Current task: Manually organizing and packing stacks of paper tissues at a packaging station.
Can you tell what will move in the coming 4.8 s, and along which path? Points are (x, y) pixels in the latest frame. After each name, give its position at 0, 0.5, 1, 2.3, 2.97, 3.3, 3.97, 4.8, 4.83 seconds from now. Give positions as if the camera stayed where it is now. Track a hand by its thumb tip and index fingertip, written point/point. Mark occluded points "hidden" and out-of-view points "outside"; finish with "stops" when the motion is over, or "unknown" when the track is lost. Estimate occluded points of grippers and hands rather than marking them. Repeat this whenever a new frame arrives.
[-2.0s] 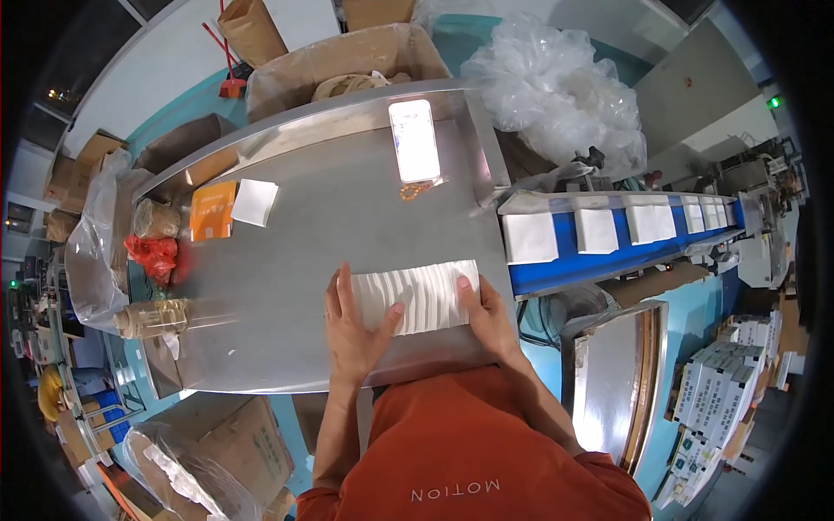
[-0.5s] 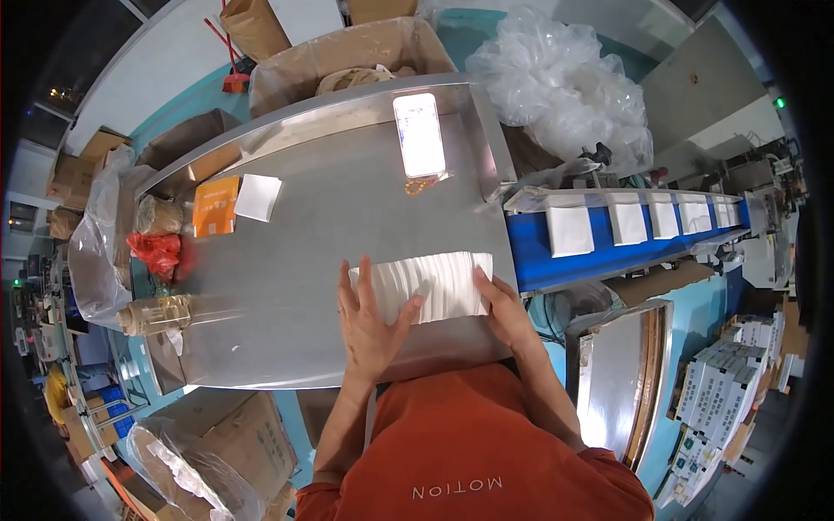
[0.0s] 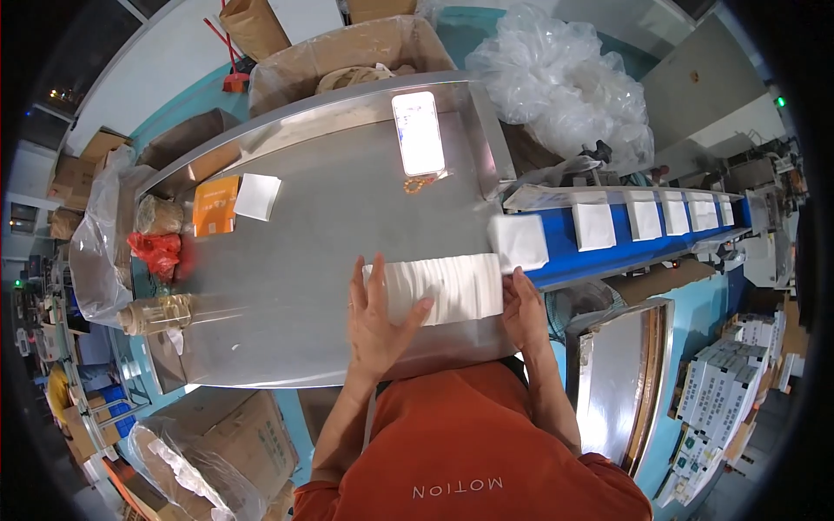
short row of folded white tissues: (435, 289) (428, 291) (440, 292) (435, 288) (439, 287) (453, 289) (441, 291) (446, 287) (450, 287)
stack of white tissues: (519, 242) (589, 227) (589, 227) hidden hidden hidden hidden hidden hidden
stack of white tissues: hidden hidden hidden hidden hidden hidden hidden (495, 293) (502, 274)
left hand: (428, 303)/(377, 255) (429, 302)/(374, 254) (445, 307)/(400, 256) (460, 311)/(425, 255) (461, 305)/(426, 253) (457, 300)/(417, 249) (458, 308)/(398, 255) (461, 304)/(407, 259) (461, 304)/(407, 258)
right hand: (508, 276)/(493, 273) (482, 293)/(468, 298) (481, 279)/(478, 267) (475, 288)/(466, 293) (476, 285)/(459, 286) (498, 271)/(487, 267) (465, 305)/(465, 302) (489, 298)/(482, 298) (494, 296)/(490, 296)

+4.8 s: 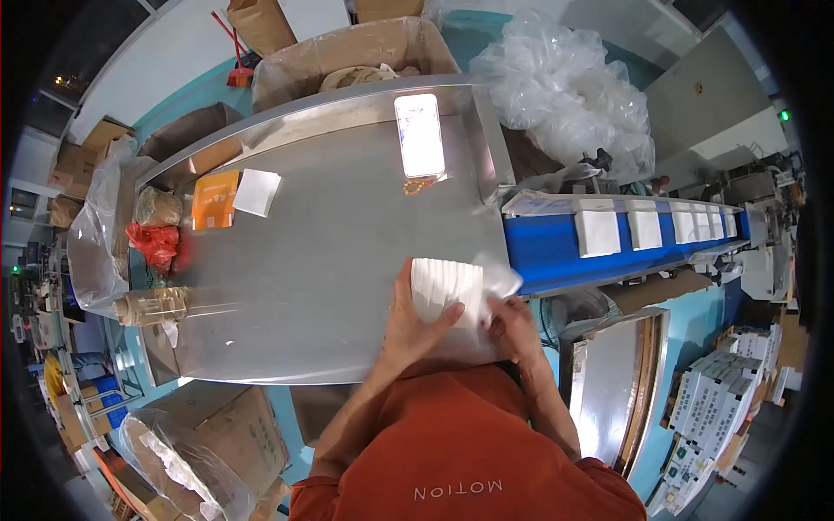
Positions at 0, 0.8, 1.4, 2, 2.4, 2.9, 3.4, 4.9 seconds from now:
short row of folded white tissues: (446, 289) (456, 291) (464, 293) (464, 292) (462, 291) (456, 287) (511, 232) hidden
stack of white tissues: (498, 279) (619, 231) (619, 231) hidden hidden hidden hidden hidden
stack of white tissues: hidden hidden hidden hidden (529, 242) (610, 233) (610, 233) hidden
stack of white tissues: hidden hidden hidden hidden hidden (503, 272) (564, 233) hidden
left hand: (456, 306)/(405, 259) (472, 314)/(420, 263) (469, 308)/(436, 265) (482, 322)/(445, 270) (476, 308)/(445, 267) (477, 312)/(454, 277) (464, 333)/(460, 302) outside
right hand: (490, 300)/(485, 300) (484, 284)/(469, 286) (483, 286)/(472, 291) (480, 282)/(472, 285) (532, 268)/(515, 275) (506, 289)/(498, 289) (524, 281)/(511, 280) outside

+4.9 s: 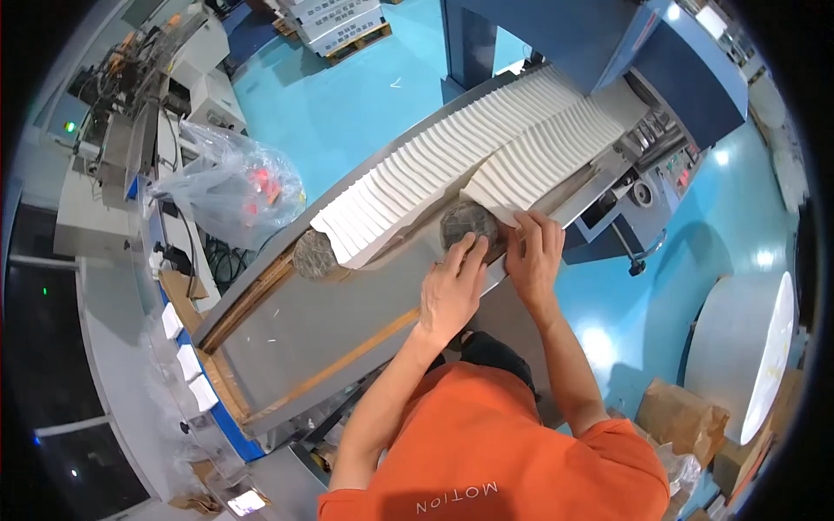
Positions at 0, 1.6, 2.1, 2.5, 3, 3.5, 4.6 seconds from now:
stack of white tissues: hidden hidden hidden hidden hidden (564, 159) (525, 241)
stack of white tissues: hidden (169, 343) (216, 417) (231, 304) hidden hidden hidden
round tape-wrapped weight: (468, 229) (445, 236) stops
left hand: (484, 270)/(485, 242) (222, 355)/(230, 345) (212, 427)/(215, 425) (537, 212)/(542, 185) (578, 168)/(585, 155) (570, 173)/(574, 160) (505, 239)/(509, 232)
right hand: (514, 230)/(518, 216) (361, 304)/(363, 302) (368, 319)/(368, 315) (598, 195)/(600, 189) (588, 174)/(594, 144) (584, 164)/(591, 151) (554, 224)/(549, 210)

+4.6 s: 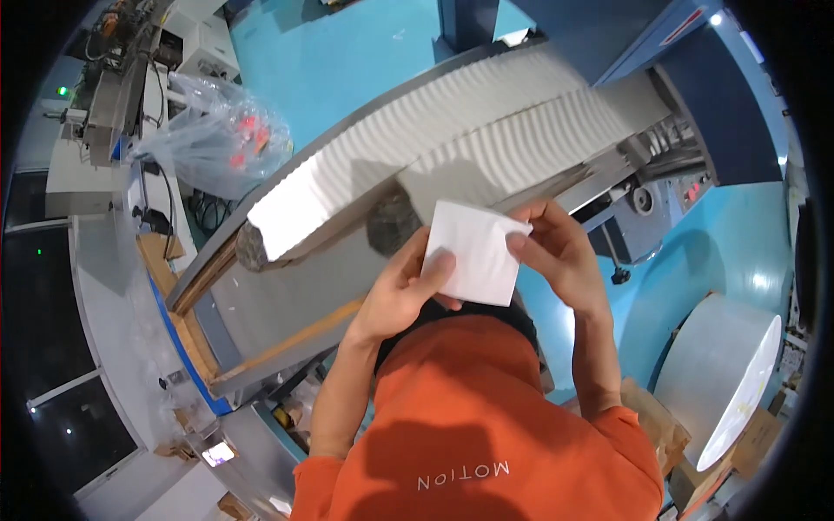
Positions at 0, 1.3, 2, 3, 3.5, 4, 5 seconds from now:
stack of white tissues: (474, 253) (294, 348) (329, 340) (278, 336) (260, 333) (266, 325) (275, 329)
left hand: (447, 252)/(461, 236) (318, 323)/(340, 310) (352, 326)/(375, 298) (326, 351)/(321, 314) (318, 355)/(315, 317) (316, 347)/(321, 320) (322, 355)/(318, 315)
right hand: (513, 239)/(512, 219) (416, 327)/(419, 315) (421, 310)/(434, 309) (357, 364)/(337, 367) (335, 348)/(310, 339) (336, 350)/(318, 342) (344, 359)/(323, 355)

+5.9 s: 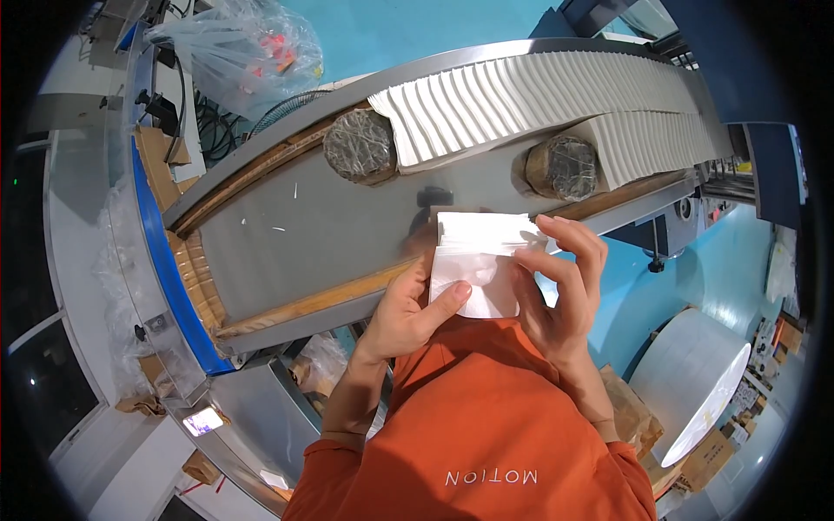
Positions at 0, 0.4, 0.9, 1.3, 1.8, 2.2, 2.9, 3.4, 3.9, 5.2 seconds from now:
long row of folded white tissues: (485, 104) (485, 104) (485, 104) (485, 104) (485, 104) (485, 104) (480, 99) (482, 97) (312, 217) (268, 458)
stack of white tissues: (485, 255) (491, 259) (435, 215) (186, 298) (201, 330) (153, 311) (153, 311) hidden hidden hidden
round tape-wrapped weight: (360, 146) (360, 146) (360, 146) (360, 146) (360, 146) (339, 158) (336, 247) (336, 247) hidden hidden
round tape-wrapped weight: (563, 168) (563, 168) (563, 168) (563, 168) (538, 174) (545, 184) (545, 184) (545, 184) hidden hidden
right hand: (516, 270)/(525, 254) (517, 274)/(543, 246) (458, 219)/(452, 185) (478, 209)/(473, 201) (551, 165)/(564, 147) (591, 131)/(596, 119) (603, 62)/(605, 55) (545, 93)/(541, 78) (502, 141)/(491, 81) (233, 390)/(235, 368)

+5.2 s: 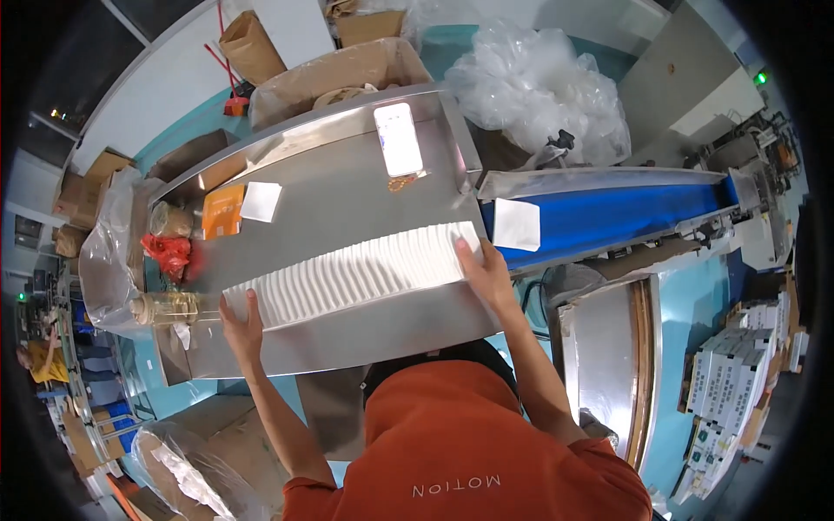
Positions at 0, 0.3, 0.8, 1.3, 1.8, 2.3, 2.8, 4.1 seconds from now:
long row of folded white tissues: (358, 274) (366, 271) (370, 265) stops
stack of white tissues: hidden (498, 249) (617, 166) (617, 166) (617, 166) (617, 166) (617, 166) hidden
left hand: (252, 294)/(226, 293) (263, 293)/(231, 291) (269, 290)/(237, 288) (272, 292)/(238, 289) (279, 289)/(245, 286) (286, 287)/(251, 284) (294, 284)/(257, 279) (304, 278)/(265, 273)
right hand: (462, 247)/(469, 243) (499, 258)/(491, 263) (465, 247)/(468, 248) (486, 245)/(479, 245) (486, 251)/(483, 251) (484, 252)/(479, 255) (490, 251)/(485, 253) (478, 255)/(487, 258)

